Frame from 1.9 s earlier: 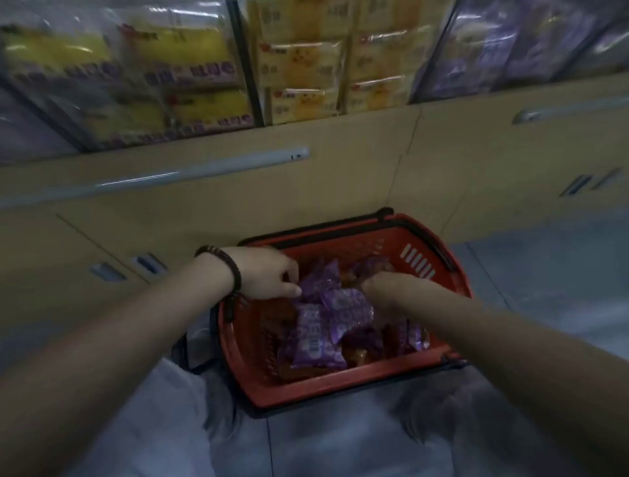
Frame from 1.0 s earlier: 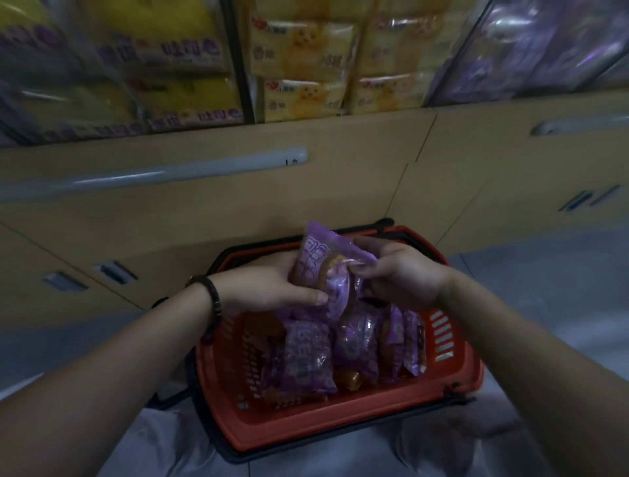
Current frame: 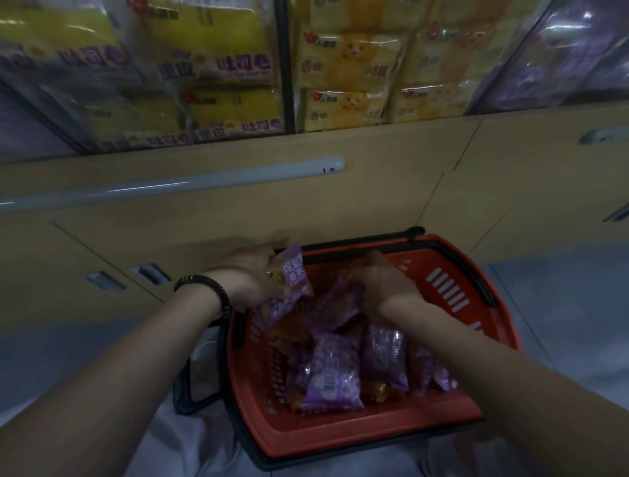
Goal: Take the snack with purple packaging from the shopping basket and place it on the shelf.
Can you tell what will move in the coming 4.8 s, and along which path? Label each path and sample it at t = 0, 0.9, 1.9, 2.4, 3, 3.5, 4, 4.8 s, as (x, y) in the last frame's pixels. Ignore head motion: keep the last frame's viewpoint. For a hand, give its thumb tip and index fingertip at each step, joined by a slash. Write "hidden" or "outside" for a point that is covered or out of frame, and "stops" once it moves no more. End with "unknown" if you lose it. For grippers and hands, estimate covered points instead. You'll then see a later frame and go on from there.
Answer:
purple snack packet: (285, 285) (313, 239) hidden outside outside outside outside outside
purple snack packet: (336, 303) (362, 269) hidden outside outside outside stops
left hand: (292, 291)/(276, 269) (326, 239)/(325, 227) unknown
right hand: (356, 300)/(341, 285) (358, 334)/(379, 222) unknown

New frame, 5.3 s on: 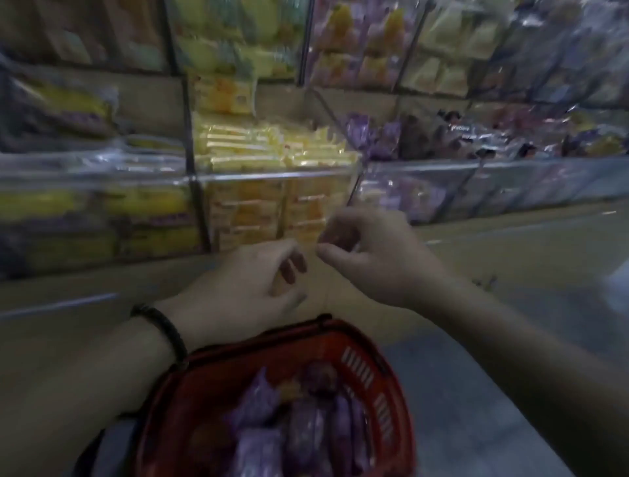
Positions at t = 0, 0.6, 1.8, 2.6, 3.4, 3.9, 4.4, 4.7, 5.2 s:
purple snack packet: (258, 453) (238, 476) (188, 412) (178, 390) (242, 360) (354, 74) (343, 49) (344, 53) (349, 65)
purple snack packet: (255, 403) (255, 403) (255, 403) (266, 392) (323, 351) (460, 130) (410, 102) (389, 126) (396, 136)
left hand: (313, 289)/(307, 274) (229, 430)/(234, 402) (204, 404)/(192, 389) (179, 386)/(171, 375) (237, 342)/(244, 319) (345, 75)/(342, 61) (335, 58)/(333, 34) (336, 56)/(334, 32) (342, 61)/(343, 43)
right hand: (317, 244)/(324, 248) outside/(259, 465) (271, 396)/(264, 403) (260, 414)/(273, 411) (334, 355)/(329, 319) (470, 147)/(469, 115) (421, 113)/(410, 104) (386, 119)/(381, 117) (404, 84)/(408, 46)

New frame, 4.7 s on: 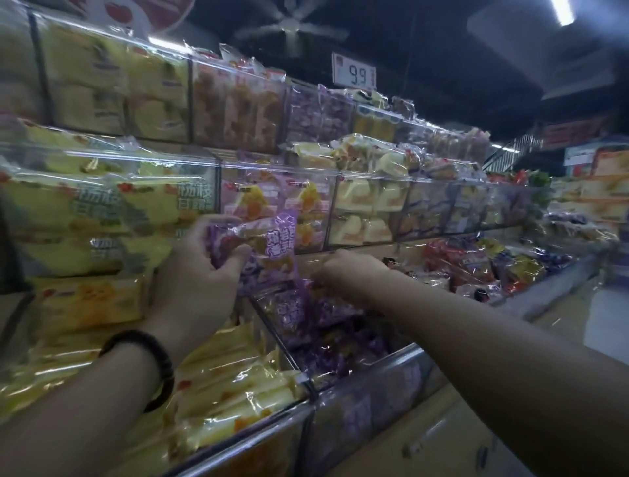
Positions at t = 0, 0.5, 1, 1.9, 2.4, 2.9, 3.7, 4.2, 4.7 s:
purple snack packet: (254, 252) (263, 265) (319, 288) (307, 317) stops
purple snack packet: (329, 303) (341, 318) stops
left hand: (248, 244)/(242, 222) (256, 250)/(254, 232) (266, 256)/(255, 234) (303, 286)/(319, 280) outside outside unknown
right hand: (323, 286)/(317, 282) (334, 253)/(329, 217) (328, 283)/(316, 264) (355, 304)/(341, 290) outside outside outside outside outside

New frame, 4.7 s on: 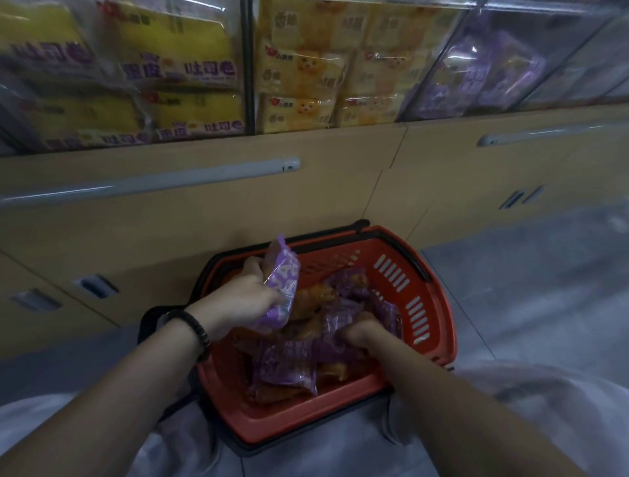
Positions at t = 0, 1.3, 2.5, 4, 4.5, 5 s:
purple snack packet: (278, 285) (306, 210) (331, 226) outside outside outside
purple snack packet: (339, 329) (353, 226) (394, 199) outside outside outside
left hand: (287, 296)/(271, 269) (334, 243)/(298, 205) (325, 195)/(295, 191) outside outside outside
right hand: (334, 337)/(352, 329) (381, 217)/(368, 217) (398, 205)/(372, 215) outside outside outside

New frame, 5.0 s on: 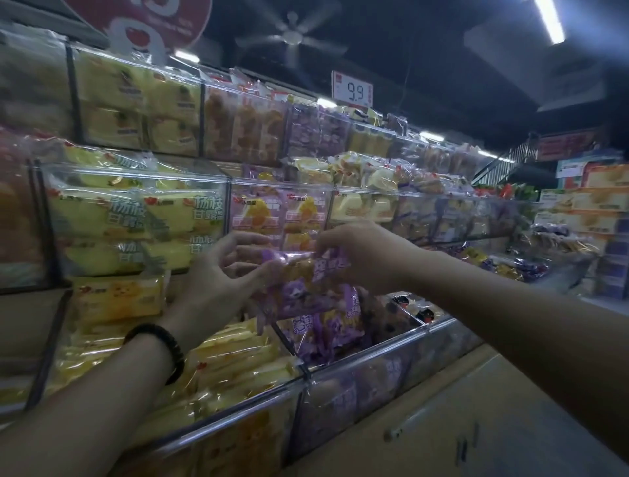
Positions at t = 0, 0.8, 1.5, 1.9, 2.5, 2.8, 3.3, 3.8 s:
purple snack packet: (300, 283) (292, 317) (305, 323) (305, 323) hidden hidden hidden hidden
left hand: (280, 269)/(272, 248) (277, 279)/(270, 275) outside outside outside outside outside outside
right hand: (324, 279)/(316, 256) (311, 335)/(293, 303) (339, 442)/(348, 449) outside outside outside outside outside

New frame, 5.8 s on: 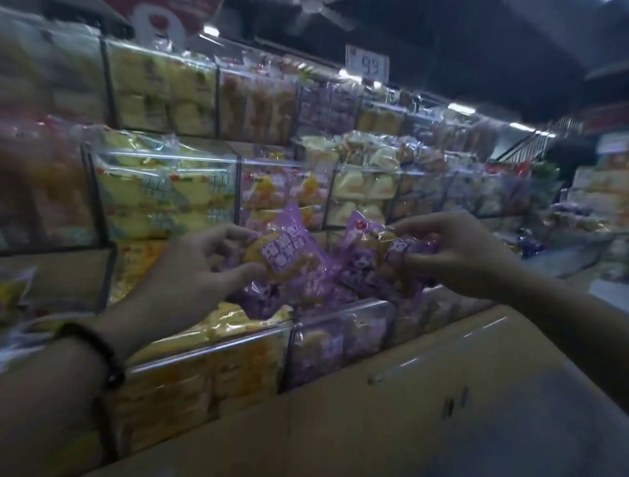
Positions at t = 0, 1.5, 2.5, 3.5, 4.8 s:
purple snack packet: (278, 264) (317, 240) (301, 278) hidden hidden
purple snack packet: (383, 259) (342, 284) hidden hidden hidden
left hand: (265, 273)/(260, 245) (249, 240)/(248, 238) (266, 242)/(266, 257) outside outside
right hand: (388, 258)/(380, 236) (329, 235)/(326, 218) (333, 274)/(330, 273) outside outside

